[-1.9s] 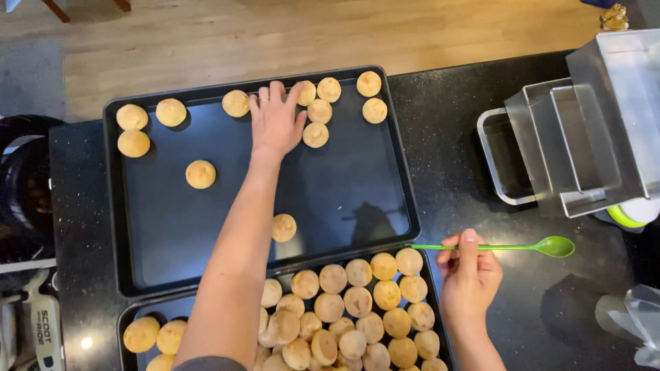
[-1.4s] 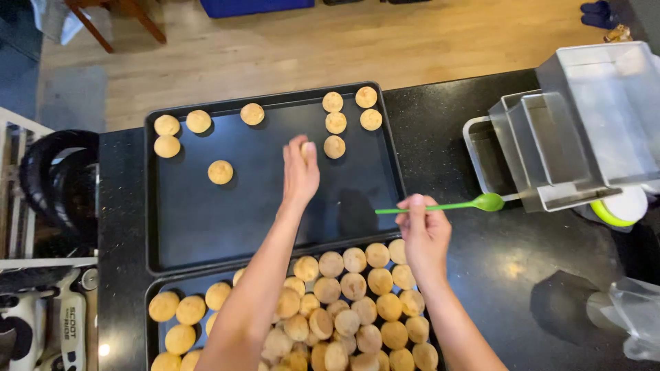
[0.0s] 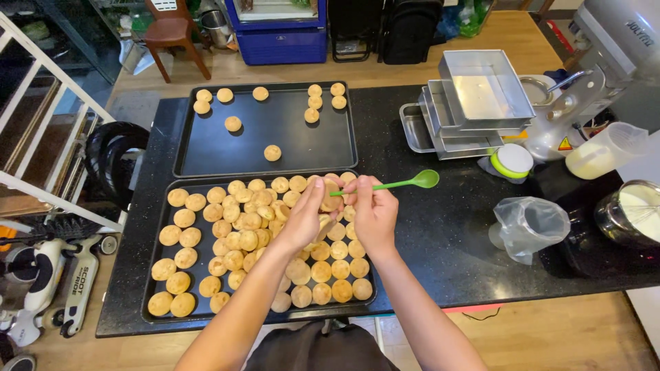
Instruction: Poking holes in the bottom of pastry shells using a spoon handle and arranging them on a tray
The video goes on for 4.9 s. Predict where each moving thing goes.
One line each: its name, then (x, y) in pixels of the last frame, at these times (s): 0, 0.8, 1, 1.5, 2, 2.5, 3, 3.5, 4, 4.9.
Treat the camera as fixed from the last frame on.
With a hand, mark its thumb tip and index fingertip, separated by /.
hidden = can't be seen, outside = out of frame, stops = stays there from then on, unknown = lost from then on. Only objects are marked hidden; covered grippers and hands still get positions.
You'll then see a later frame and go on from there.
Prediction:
green long-handled spoon: (394, 184) (332, 246) (304, 266) (295, 251) (298, 245) (309, 224) (330, 164) (326, 145) (317, 145) (300, 140)
round golden pastry shell: (324, 221) (257, 276) (251, 270) (254, 250) hidden hidden hidden hidden hidden hidden
round golden pastry shell: (329, 194) (267, 244) (262, 239) (257, 224) (257, 215) hidden hidden hidden hidden hidden
round golden pastry shell: (202, 106) (202, 106) (202, 106) (202, 106) (202, 106) (202, 106) (202, 106) (218, 121) (232, 124) (244, 185)
round golden pastry shell: (225, 95) (225, 95) (225, 95) (225, 95) (225, 95) (225, 95) (225, 95) (225, 95) (230, 109) (253, 160)
left hand: (315, 180)/(340, 184) (254, 232)/(286, 230) (251, 227)/(283, 223) (244, 212)/(271, 211) (247, 207)/(270, 208) (239, 208)/(255, 214) (242, 180)/(223, 177) (237, 136)/(218, 105) (239, 126)/(237, 113) (237, 150)/(266, 144)
right hand: (364, 176)/(345, 190) (306, 233)/(287, 247) (258, 257)/(256, 273) (261, 239)/(253, 254) (266, 235)/(262, 246) (293, 218)/(277, 231) (314, 159)/(300, 172) (315, 140)/(304, 154) (305, 142)/(294, 158) (267, 135)/(257, 152)

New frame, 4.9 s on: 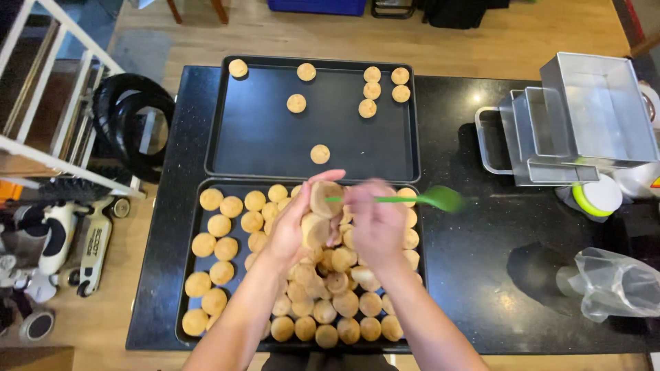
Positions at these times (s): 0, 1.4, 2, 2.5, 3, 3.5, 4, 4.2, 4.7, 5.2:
green long-handled spoon: (404, 200) (396, 250) (389, 291) (392, 278) (381, 267) (387, 232) (436, 194) (443, 203) (431, 172) (441, 237)
round golden pastry shell: (315, 230) (337, 287) (333, 278) (330, 286) hidden hidden hidden hidden hidden hidden
round golden pastry shell: (326, 199) (338, 255) (332, 250) (333, 254) (279, 291) (260, 286) hidden hidden hidden hidden
round golden pastry shell: (320, 154) (320, 154) (320, 154) (320, 154) (320, 154) (320, 154) (324, 166) (326, 171) (332, 186) (353, 253)
round golden pastry shell: (296, 103) (296, 103) (296, 103) (296, 103) (296, 103) (296, 103) (296, 103) (300, 106) (338, 158) (363, 220)
left hand: (306, 182)/(339, 173) (320, 245)/(343, 232) (311, 239)/(334, 227) (313, 238)/(339, 235) (267, 283)/(262, 277) (282, 280)/(253, 275) (312, 134)/(305, 112) (312, 118)/(299, 91) (323, 147)/(339, 143) (341, 207)/(372, 194)
right hand: (362, 188)/(343, 202) (368, 244)/(356, 259) (349, 282)/(343, 294) (357, 276)/(341, 289) (359, 266)/(345, 286) (365, 228)/(351, 249) (413, 184)/(392, 196) (423, 193)/(402, 203) (405, 160)/(384, 173) (399, 221)/(374, 230)

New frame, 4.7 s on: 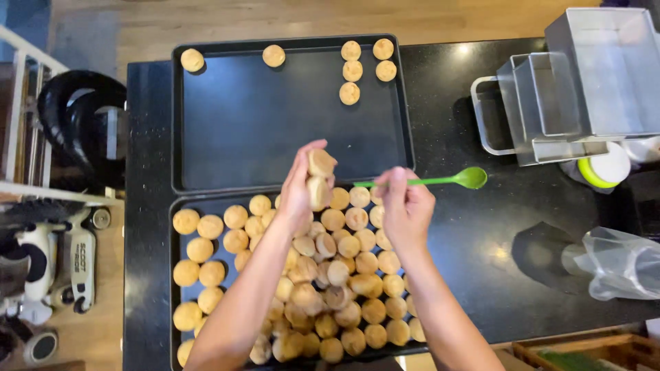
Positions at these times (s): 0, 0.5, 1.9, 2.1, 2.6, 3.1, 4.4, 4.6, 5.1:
green long-handled spoon: (429, 181) (449, 275) (420, 299) (414, 279) (407, 223) (399, 160) (446, 235) (525, 300) (434, 275)
round golden pastry shell: (318, 193) (347, 281) (339, 283) hidden hidden hidden hidden hidden hidden
round golden pastry shell: (321, 163) (359, 262) (340, 269) (312, 260) hidden hidden hidden hidden hidden
round golden pastry shell: (192, 60) (192, 60) (192, 60) (192, 60) (192, 60) (195, 58) (340, 268) (352, 298) (372, 327)
round golden pastry shell: (273, 56) (273, 56) (273, 56) (273, 56) (273, 56) (273, 56) (339, 225) (354, 253) (370, 283)
left hand: (302, 153)/(321, 144) (329, 243)/(363, 220) (307, 261)/(329, 238) (292, 253)/(299, 233) (267, 210)/(249, 196) (226, 73)/(205, 48) (314, 215)/(342, 194) (321, 237)/(357, 211) (361, 274)/(381, 240)
right hand: (398, 169)/(375, 184) (399, 265)/(370, 270) (379, 291)/(361, 304) (384, 273)/(367, 290) (378, 217)/(361, 236) (376, 154)/(361, 177) (396, 222)/(369, 241) (457, 273)/(413, 284) (389, 272)/(377, 288)

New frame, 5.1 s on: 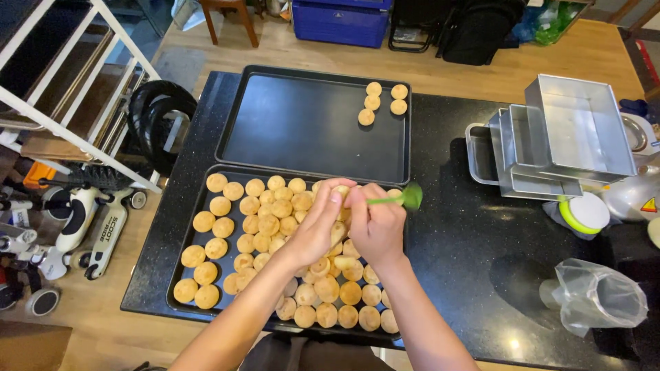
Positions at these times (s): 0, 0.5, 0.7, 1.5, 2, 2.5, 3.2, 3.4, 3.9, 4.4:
green long-handled spoon: (388, 200) (374, 209) (396, 189) (368, 234) (366, 242) (362, 238) (425, 186) (448, 182) (440, 166) (414, 168)
round golden pastry shell: (340, 195) (339, 205) (337, 209) (318, 204) (322, 212) hidden hidden hidden hidden hidden
round golden pastry shell: (366, 117) (366, 117) (366, 117) (366, 117) (366, 117) (366, 117) (366, 117) (368, 117) (358, 149) (343, 200)
round golden pastry shell: (372, 103) (372, 103) (372, 103) (372, 103) (372, 103) (372, 103) (372, 103) (372, 103) (364, 130) (353, 169)
left hand: (336, 193)/(357, 181) (335, 196)/(355, 190) (325, 198)/(349, 193) (298, 193)/(320, 188) (314, 198)/(328, 199) (295, 181)/(290, 184) (335, 140)/(326, 123) (377, 127)/(365, 99) (368, 128)/(364, 124) (342, 158)/(363, 156)
right hand: (355, 189)/(346, 207) (349, 196)/(344, 215) (369, 187)/(354, 207) (337, 220)/(327, 236) (342, 232)/(333, 244) (344, 223)/(327, 229) (407, 173)/(388, 179) (431, 170)/(412, 176) (424, 155)/(406, 159) (384, 151)/(368, 167)

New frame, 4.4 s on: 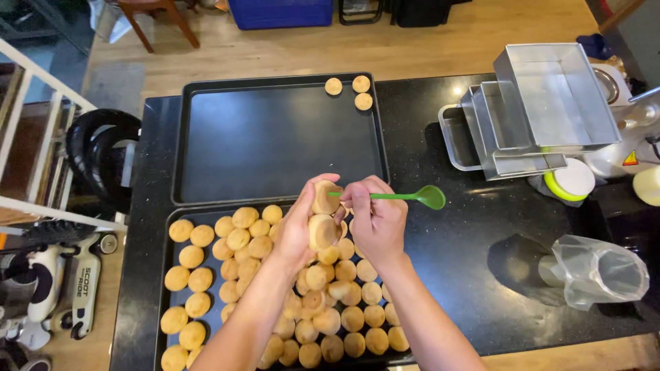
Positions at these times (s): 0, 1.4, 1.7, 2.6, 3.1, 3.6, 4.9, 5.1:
green long-handled spoon: (394, 196) (385, 262) (384, 224) (368, 265) (362, 257) (375, 242) (435, 169) (434, 161)
round golden pastry shell: (323, 232) (320, 277) (332, 290) (313, 275) (309, 275) hidden hidden hidden
round golden pastry shell: (326, 197) (325, 242) (334, 255) (311, 239) (306, 244) (245, 307) hidden hidden
left hand: (311, 186)/(334, 177) (310, 231)/(336, 225) (330, 243)/(346, 240) (290, 228)/(312, 215) (286, 237)/(301, 225) (254, 299)/(244, 294) (367, 115)/(366, 101) (358, 111)/(358, 108)
right hand: (356, 184)/(341, 201) (340, 244)/(329, 247) (352, 228)/(339, 246) (330, 266)/(320, 287) (329, 263)/(319, 279) (349, 241)/(338, 261) (417, 161)/(400, 172) (414, 151)/(398, 160)

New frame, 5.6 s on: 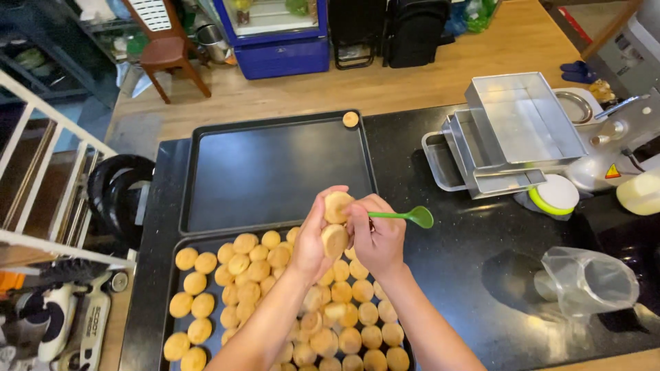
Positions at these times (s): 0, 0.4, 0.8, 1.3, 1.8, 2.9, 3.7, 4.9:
green long-handled spoon: (394, 214) (391, 214) (364, 267) (364, 262) (370, 298) (355, 280) (381, 205) (360, 236)
round golden pastry shell: (334, 240) (330, 277) (331, 275) (331, 284) (318, 287) hidden hidden hidden
round golden pastry shell: (337, 206) (335, 263) (327, 270) (329, 278) (314, 285) hidden hidden hidden
round golden pastry shell: (351, 120) (351, 120) (351, 120) (351, 120) (351, 120) (351, 120) (351, 120) (315, 239)
left hand: (320, 203)/(343, 191) (321, 230)/(344, 219) (315, 240)/(334, 228) (314, 246)/(332, 233) (296, 255)/(316, 239) (243, 279)/(243, 272) (287, 197)/(277, 184) (302, 211)/(332, 227)
right hand: (355, 200)/(345, 219) (358, 220)/(345, 241) (332, 257)/(329, 260) (336, 253)/(332, 265) (331, 292)/(322, 311) (333, 276)/(316, 293) (361, 199)/(346, 212) (327, 227)/(319, 236)

